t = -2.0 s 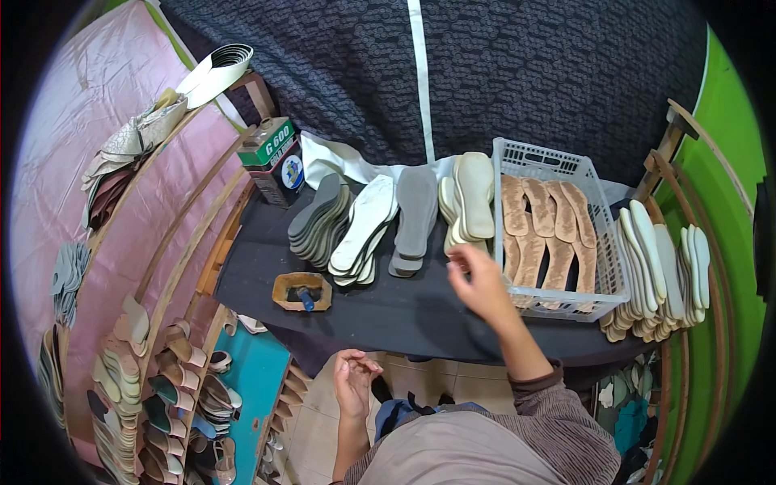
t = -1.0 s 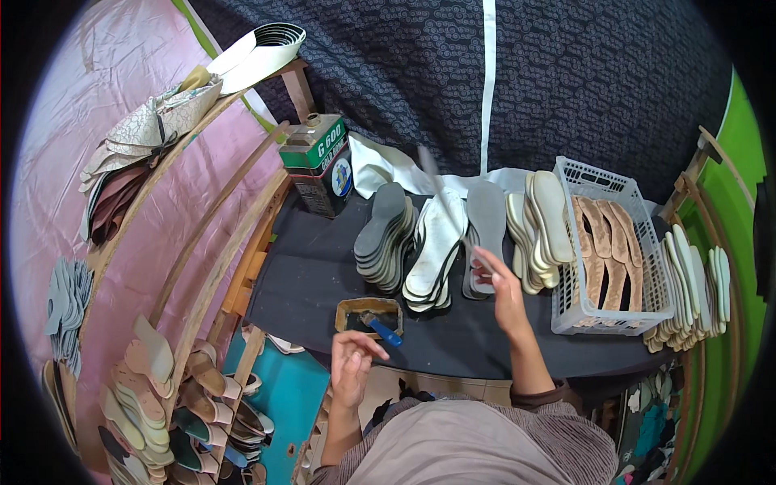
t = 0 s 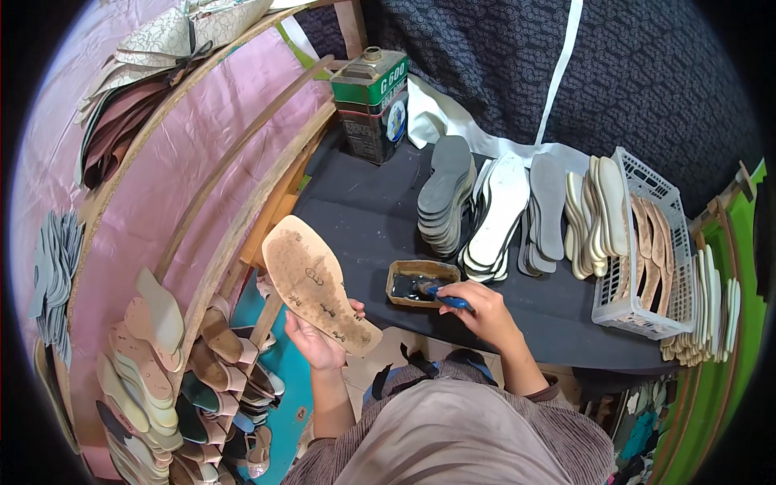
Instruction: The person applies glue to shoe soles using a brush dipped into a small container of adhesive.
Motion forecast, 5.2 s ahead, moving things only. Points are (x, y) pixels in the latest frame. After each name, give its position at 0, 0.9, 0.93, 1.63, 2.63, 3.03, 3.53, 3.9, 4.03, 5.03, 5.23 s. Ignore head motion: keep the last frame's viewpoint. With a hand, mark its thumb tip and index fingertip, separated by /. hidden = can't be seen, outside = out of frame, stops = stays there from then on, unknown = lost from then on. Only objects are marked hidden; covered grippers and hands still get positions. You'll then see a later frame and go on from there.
blue-handled glue brush: (446, 298) (398, 300) (400, 298) (429, 283) (426, 288) (411, 303) (403, 341) (411, 335) (417, 324) (411, 353) (418, 335)
gray insole with tan underside: (319, 291) (375, 285) (377, 284) (388, 293) (366, 291) (359, 288) (357, 289) (352, 284) (353, 279) (337, 268) (331, 269)
left hand: (285, 311)/(320, 280) (340, 306)/(374, 279) (342, 307)/(375, 279) (348, 310)/(376, 285) (332, 309)/(379, 291) (327, 308)/(370, 288) (321, 310)/(364, 286) (323, 306)/(368, 286) (313, 306)/(351, 277) (303, 291)/(334, 255) (298, 293)/(329, 256)
right hand: (447, 309)/(442, 293) (421, 319)/(415, 314) (422, 323)/(416, 316) (437, 317)/(434, 311) (435, 335)/(430, 326) (426, 349)/(422, 342) (431, 359)/(423, 356) (434, 364)/(428, 356) (436, 359)/(430, 352) (437, 374)/(430, 367) (438, 367)/(432, 359)

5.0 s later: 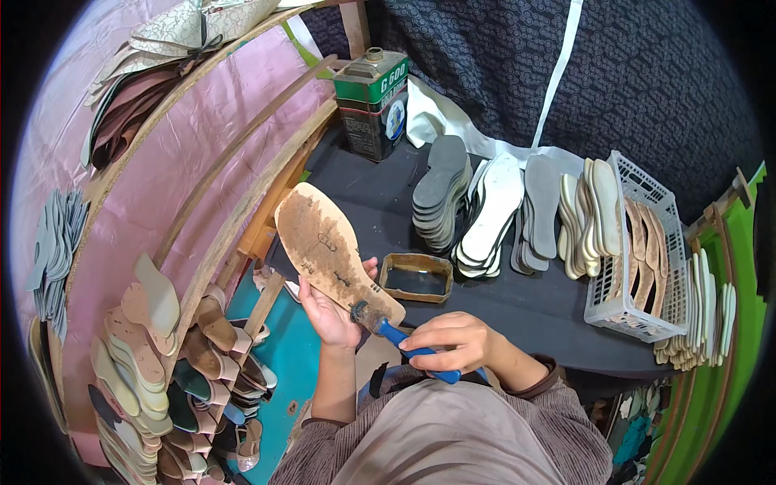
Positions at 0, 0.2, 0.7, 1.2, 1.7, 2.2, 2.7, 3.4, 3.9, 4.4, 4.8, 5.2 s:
blue-handled glue brush: (401, 341) (409, 323) (419, 316) (417, 330) (409, 330) (408, 329) (404, 333) (417, 316) (452, 277) (434, 290) stops
gray insole with tan underside: (332, 257) (326, 257) (314, 261) (312, 256) (308, 253) (306, 252) (311, 254) (310, 260) (322, 265) (345, 261) (412, 264) (586, 251)
left hand: (298, 279)/(330, 245) (293, 281)/(325, 246) (286, 273)/(315, 243) (281, 269)/(304, 237) (280, 264)/(299, 233) (278, 263)/(297, 232) (280, 265)/(301, 234) (285, 269)/(302, 238) (289, 273)/(309, 244) (312, 270)/(338, 235) (383, 304)/(425, 253) (522, 333)/(522, 281)
right hand: (426, 363)/(419, 355) (427, 356)/(421, 347) (432, 349)/(428, 338) (437, 350)/(426, 340) (433, 345)/(421, 336) (432, 343)/(419, 338) (422, 352)/(414, 342) (435, 338)/(423, 332) (463, 287)/(461, 275) (438, 314)/(438, 289) (460, 358)/(487, 290) (575, 332)/(606, 287)

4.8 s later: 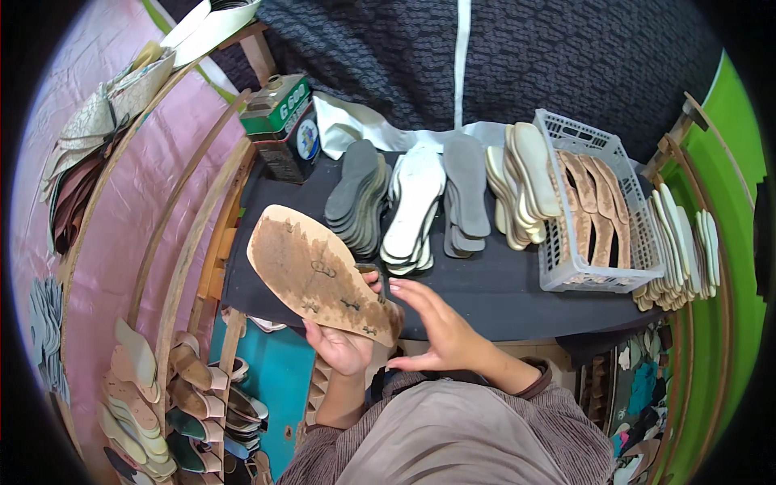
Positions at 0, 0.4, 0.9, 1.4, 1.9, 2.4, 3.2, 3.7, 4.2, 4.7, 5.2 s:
blue-handled glue brush: (362, 295) (362, 295) (362, 295) (362, 295) (362, 295) (362, 295) (362, 295) (362, 295) (356, 294) (361, 295) (321, 275)
gray insole with tan underside: (323, 278) (508, 223) (578, 207) (562, 218) (560, 217) (573, 215) (573, 215) (573, 215) (573, 215) hidden hidden
gray insole with tan underside: (468, 184) (468, 184) (468, 184) (468, 184) (468, 184) (468, 184) (467, 181) (367, 231) (263, 310) (269, 310) (291, 304)
left hand: (299, 321)/(331, 265) (443, 324)/(435, 271) (456, 348)/(469, 327) (480, 352)/(491, 339) (483, 345)/(496, 334) (431, 358)/(446, 346) (335, 333)/(356, 323) (317, 310)/(319, 278) (253, 318)/(252, 299) (249, 333)/(279, 306) (274, 327)/(294, 298)
right hand: (393, 358)/(396, 288) (518, 309)/(542, 254) (570, 230)/(584, 220) (552, 252)/(565, 233) (554, 258)/(569, 235) (579, 218)/(585, 221) (465, 226)/(478, 204) (466, 273)/(422, 266) (388, 332)/(371, 302) (380, 314)/(375, 296) (347, 319)/(350, 292)

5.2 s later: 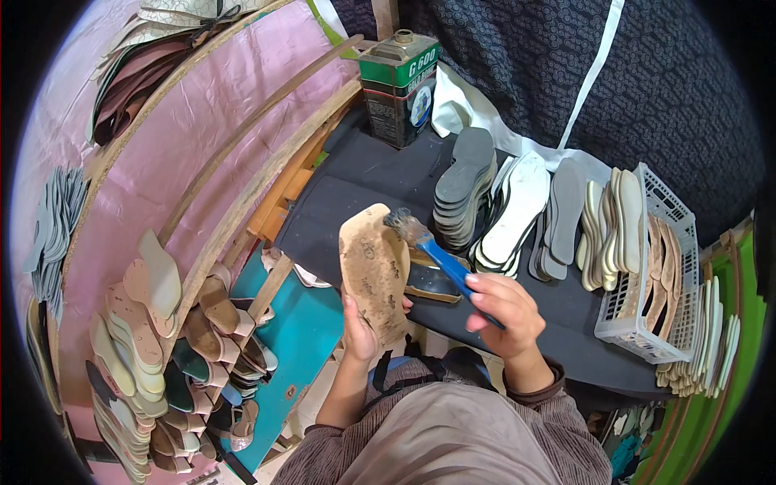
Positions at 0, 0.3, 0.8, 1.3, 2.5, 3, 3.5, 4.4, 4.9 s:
blue-handled glue brush: (446, 263) (416, 269) (405, 299) (443, 256) (406, 321) (429, 290) (413, 318) (405, 326) (409, 311)
gray insole with tan underside: (376, 276) (377, 282) (383, 281) (382, 278) (363, 273) (359, 274) (354, 270) (347, 266) (343, 263)
left hand: (344, 294)/(373, 269) (347, 298)/(366, 268) (346, 297)/(360, 266) (350, 294)/(371, 268) (326, 288)/(371, 270) (324, 288)/(367, 272) (320, 288)/(356, 267) (316, 287)/(339, 261) (308, 285)/(328, 256)
right hand: (454, 318)/(474, 293) (429, 315)/(436, 299) (429, 328)/(433, 319) (447, 304)/(454, 292) (435, 343)/(438, 334) (445, 335)/(449, 326) (440, 343)/(442, 335) (431, 349)/(432, 340) (423, 350)/(426, 339)

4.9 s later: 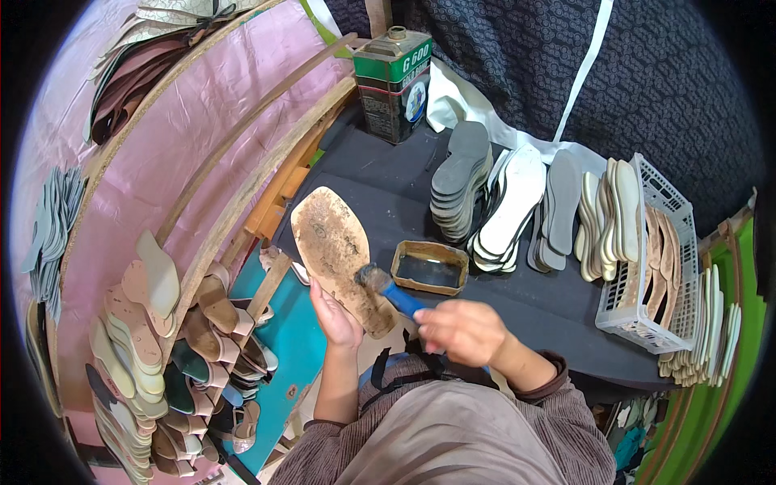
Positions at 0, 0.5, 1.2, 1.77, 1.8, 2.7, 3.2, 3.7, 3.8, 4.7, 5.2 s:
blue-handled glue brush: (407, 303) (403, 319) (406, 308) (413, 323) (416, 313) (419, 318) (408, 338) (426, 311) (422, 317) (417, 332) (469, 273)
gray insole with tan underside: (339, 258) (336, 257) (339, 261) (334, 258) (334, 257) (327, 252) (320, 257) (316, 259) (316, 257) (316, 264) (327, 273)
right hand: (423, 342)/(425, 331) (423, 349)/(427, 336) (423, 345)/(425, 336) (428, 354)/(430, 344) (432, 346)/(435, 336) (435, 345)/(440, 336) (428, 357)/(431, 349) (440, 339)/(445, 330) (436, 348)/(440, 339) (435, 353)/(440, 343) (477, 299)/(490, 290)

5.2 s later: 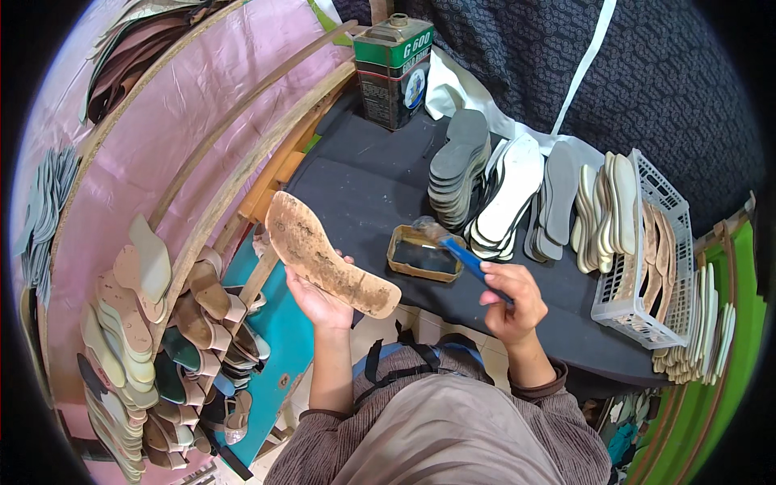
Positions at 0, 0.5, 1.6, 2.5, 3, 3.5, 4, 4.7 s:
blue-handled glue brush: (467, 258) (435, 258) (451, 267) stops
gray insole with tan underside: (321, 258) (342, 255) (700, 247) (638, 268) (651, 276) stops
gray insole with tan underside: (561, 194) (561, 194) (561, 194) (561, 194) (561, 194) (561, 194) (574, 193) (353, 253)
left hand: (288, 266)/(305, 240) (307, 263)/(329, 236) (534, 319)/(553, 306) (555, 346)/(567, 344) (525, 349)/(542, 346) unknown
right hand: (474, 285)/(488, 276) (451, 278)/(452, 267) (666, 274)/(684, 266) (618, 289)/(622, 293) (657, 274)/(654, 289) (545, 230)/(565, 214) (567, 230)/(581, 217) (471, 301)/(485, 259)

